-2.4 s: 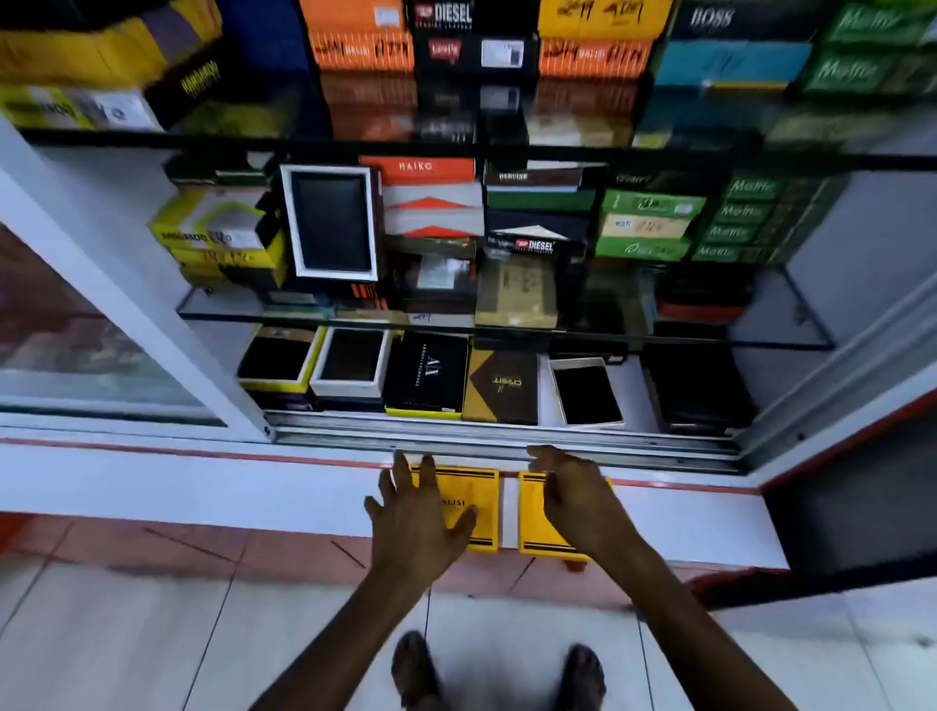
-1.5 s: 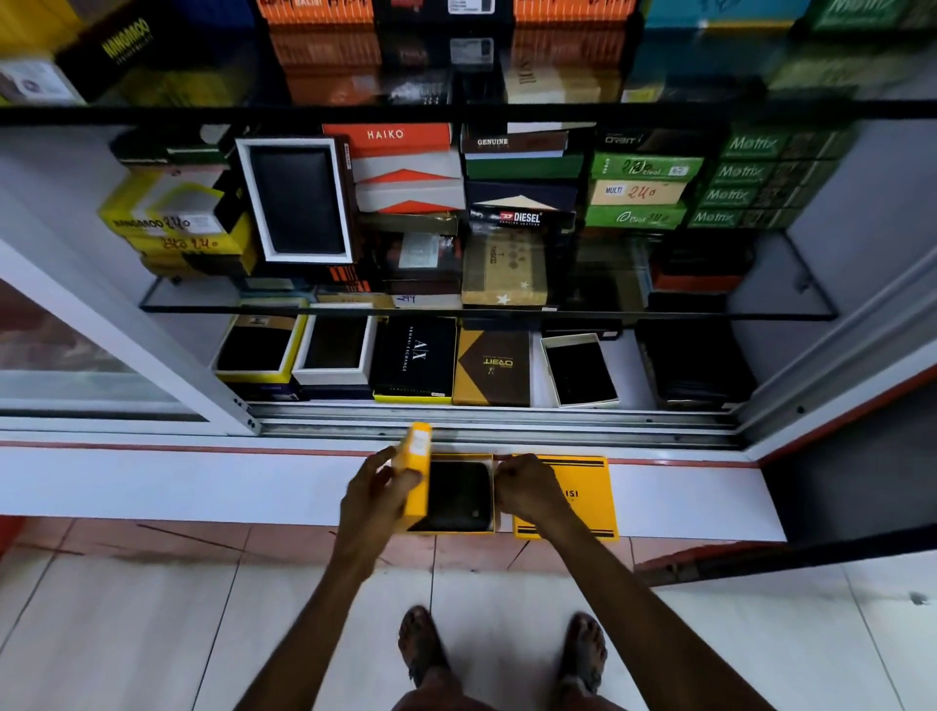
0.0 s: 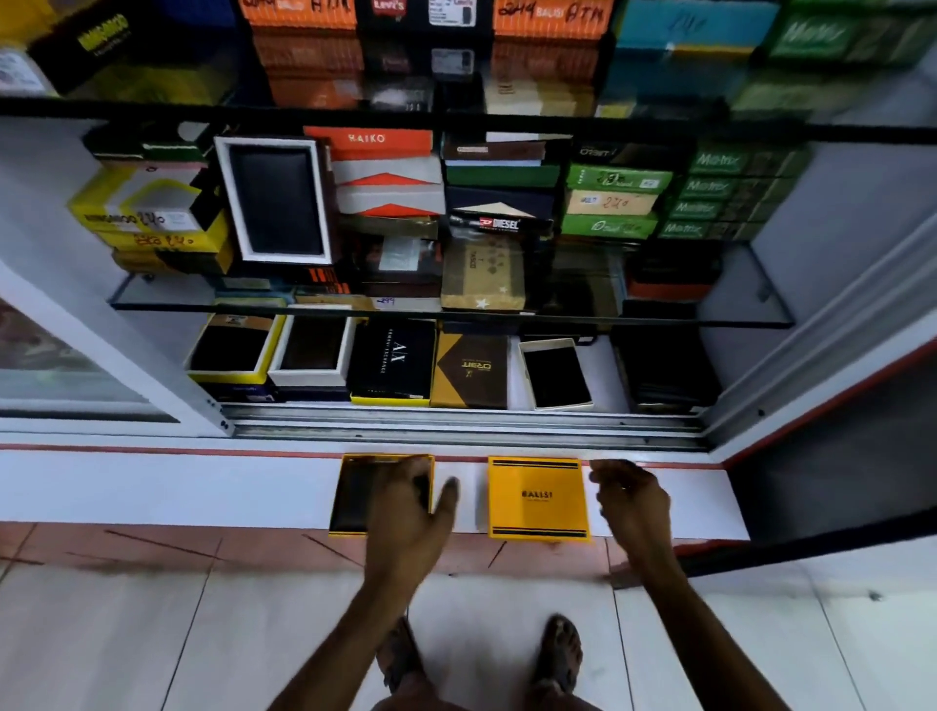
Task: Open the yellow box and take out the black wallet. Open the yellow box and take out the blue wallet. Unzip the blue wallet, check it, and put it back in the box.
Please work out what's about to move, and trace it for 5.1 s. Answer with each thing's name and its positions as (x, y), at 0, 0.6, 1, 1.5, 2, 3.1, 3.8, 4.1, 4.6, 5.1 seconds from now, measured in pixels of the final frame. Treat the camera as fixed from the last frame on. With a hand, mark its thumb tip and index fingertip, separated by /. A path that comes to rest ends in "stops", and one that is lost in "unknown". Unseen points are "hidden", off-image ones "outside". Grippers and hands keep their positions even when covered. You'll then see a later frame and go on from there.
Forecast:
yellow box lid: (537, 498) (565, 489) (546, 479) (471, 497) hidden hidden hidden hidden hidden hidden
yellow box tray: (375, 495) (394, 503) stops
yellow box tray: hidden hidden (557, 500) (567, 494) (535, 500) (552, 512) stops
black zip wallet: (366, 495) (394, 503) stops
blue zip wallet: hidden hidden (562, 501) (565, 494) (534, 498) (516, 471) (444, 453) (471, 411) (517, 388) (528, 328)
left hand: (457, 480)/(442, 469) (607, 517)/(513, 446) (566, 482)/(495, 449) (417, 494)/(417, 472) (480, 501)/(491, 520) (490, 425)/(505, 451) (481, 411)/(493, 436) (444, 378)/(468, 394) (487, 407)/(490, 409) (516, 333)/(525, 344)
right hand: (607, 481)/(587, 474) (630, 478)/(591, 490) (605, 494)/(587, 493) (616, 493)/(614, 498) (582, 499)/(584, 484) (581, 428)/(585, 447) (535, 401)/(521, 400) (534, 404)/(537, 410) (591, 341)/(591, 346) (526, 407)/(523, 400)

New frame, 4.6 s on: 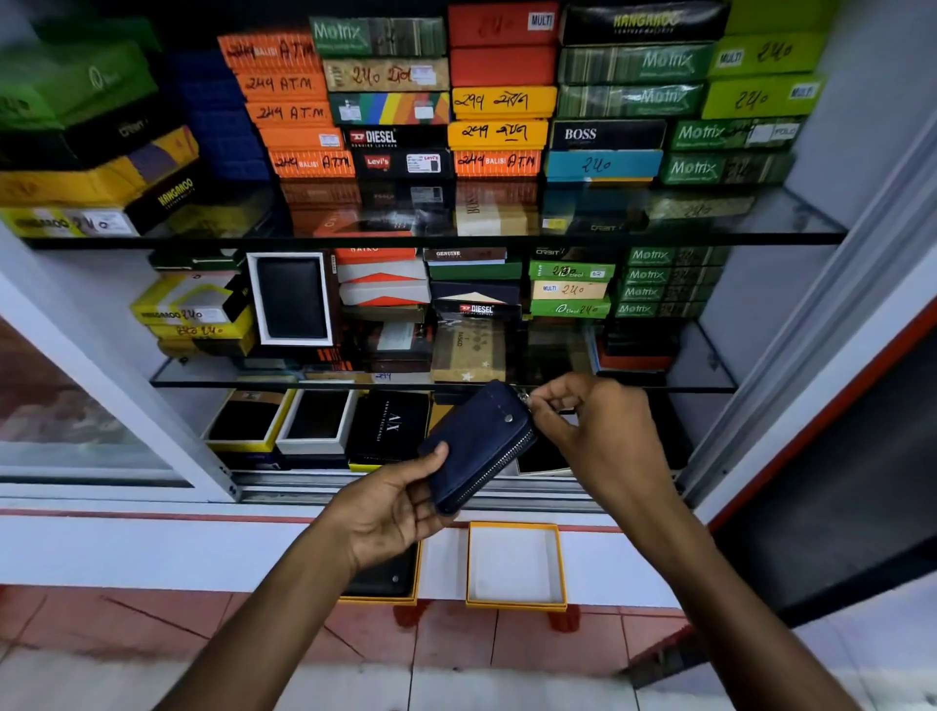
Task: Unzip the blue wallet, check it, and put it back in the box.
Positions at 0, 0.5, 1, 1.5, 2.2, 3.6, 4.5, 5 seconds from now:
yellow box tray: (515, 566) (515, 566) (515, 566) (515, 566) (515, 566) (515, 563) (514, 314) (527, 303)
blue zip wallet: (477, 446) (484, 394) (478, 402) (512, 461) (508, 443) (514, 564) (513, 317) (527, 304)
left hand: (451, 463)/(460, 467) (476, 399)/(489, 409) (457, 418)/(460, 416) (484, 452)/(505, 447) (468, 435)/(476, 422) (489, 554)/(474, 570) (477, 322)/(466, 296) (500, 316)/(492, 287)
right hand: (533, 404)/(533, 407) (475, 458)/(475, 454) (553, 402)/(553, 397) (517, 414)/(498, 406) (561, 439)/(550, 422) (551, 565)/(555, 563) (556, 326)/(573, 305) (564, 308)/(572, 292)

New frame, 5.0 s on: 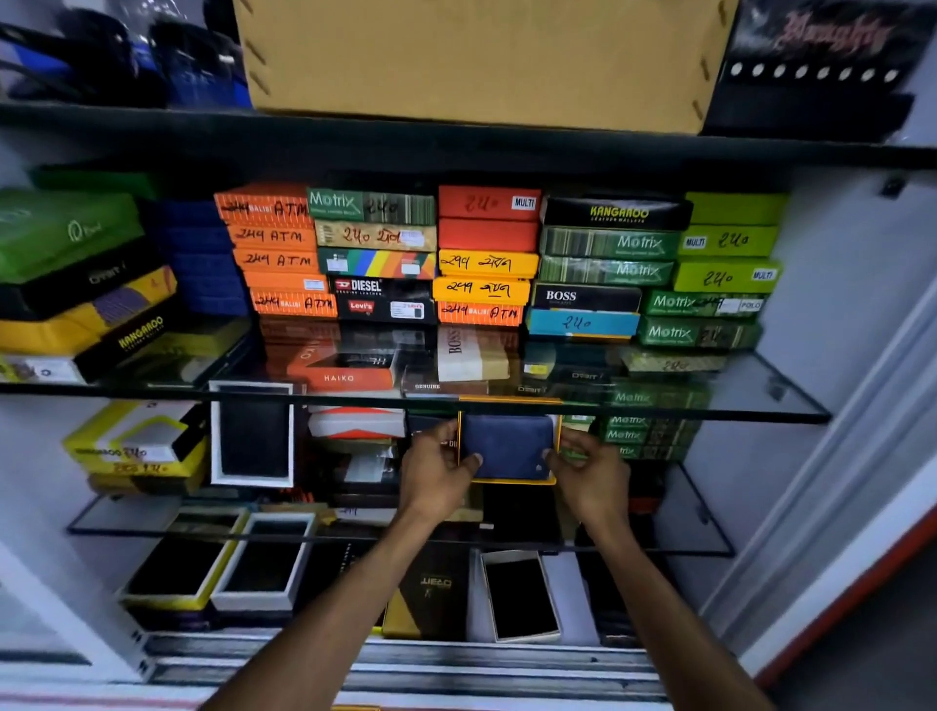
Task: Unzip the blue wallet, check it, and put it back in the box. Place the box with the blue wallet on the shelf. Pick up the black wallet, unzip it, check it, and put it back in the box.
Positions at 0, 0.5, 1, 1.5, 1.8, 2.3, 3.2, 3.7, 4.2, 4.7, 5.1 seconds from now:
black zip wallet: outside outside outside outside outside outside outside (320, 642) (382, 614) (382, 578) (381, 618)
left hand: (480, 461)/(472, 428) (479, 470)/(456, 431) outside/(283, 685) outside outside outside (294, 677)/outside (297, 594)/(325, 597) (351, 629)/(366, 637) (374, 589)/(385, 592) (338, 617)/(363, 612)
right hand: (547, 453)/(555, 435) (547, 460)/(570, 431) outside/(387, 671) outside outside outside (356, 640)/(350, 655) (364, 649)/(369, 681) (446, 620)/(430, 643) (384, 670)/(380, 695) (483, 593)/(478, 621)

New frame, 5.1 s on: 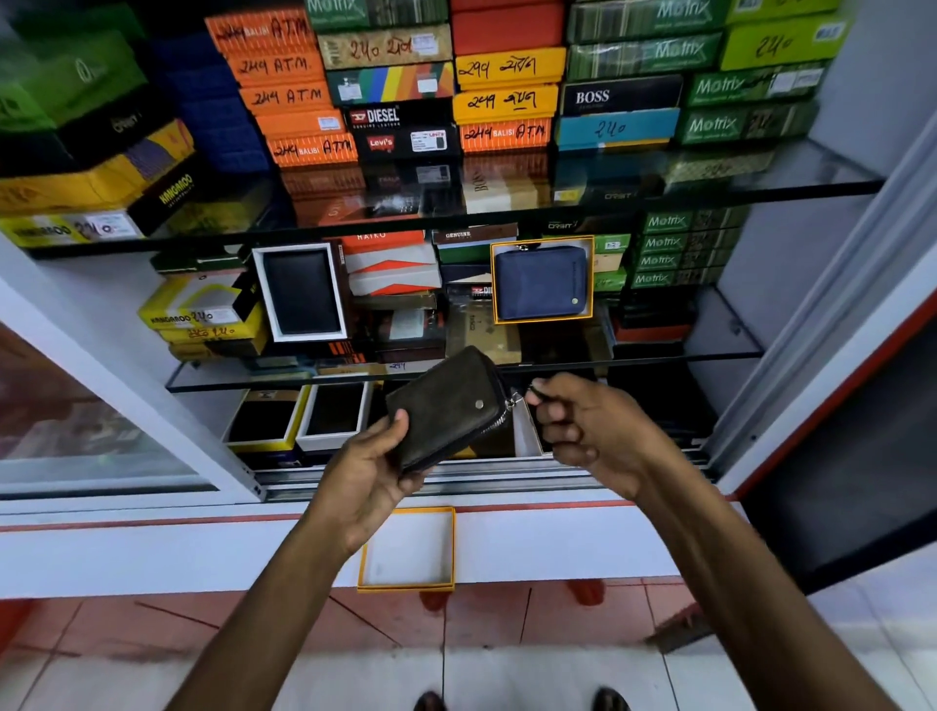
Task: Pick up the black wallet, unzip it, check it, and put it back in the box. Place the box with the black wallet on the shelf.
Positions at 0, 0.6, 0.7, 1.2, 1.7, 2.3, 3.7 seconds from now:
yellow box tray: (407, 548) (407, 548) (407, 548) (407, 548) (407, 548) (408, 548) (414, 291)
black zip wallet: (448, 409) (509, 489) (492, 456) (450, 425) (413, 490) (408, 546) (415, 291)
left hand: (411, 415)/(431, 413) (482, 456)/(496, 463) (467, 432)/(479, 442) (413, 464)/(413, 418) (375, 516)/(381, 466) (375, 540)/(360, 529) (392, 304)/(381, 284)
right hand: (533, 383)/(532, 400) (470, 388)/(481, 398) (483, 355)/(484, 387) (512, 447)/(505, 404) (468, 506)/(464, 476) (434, 540)/(448, 530) (444, 294)/(446, 271)

